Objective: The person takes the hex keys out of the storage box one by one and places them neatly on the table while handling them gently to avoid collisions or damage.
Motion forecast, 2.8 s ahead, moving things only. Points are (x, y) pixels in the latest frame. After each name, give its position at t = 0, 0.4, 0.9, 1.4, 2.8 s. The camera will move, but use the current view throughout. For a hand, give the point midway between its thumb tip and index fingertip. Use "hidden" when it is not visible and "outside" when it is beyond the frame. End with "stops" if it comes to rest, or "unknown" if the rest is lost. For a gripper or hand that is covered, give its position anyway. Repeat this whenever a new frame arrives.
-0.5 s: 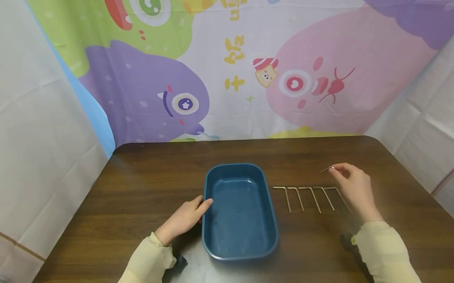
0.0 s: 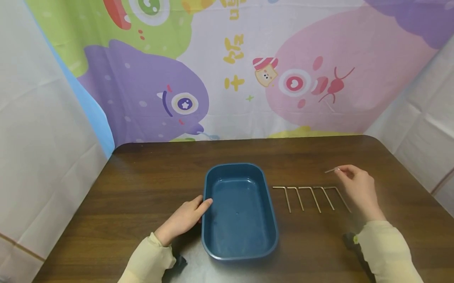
silver L-shaped hex key: (333, 170) (337, 172) (345, 174) (346, 178) hidden
right hand: (330, 167) (332, 168) (338, 173) (340, 177) unknown

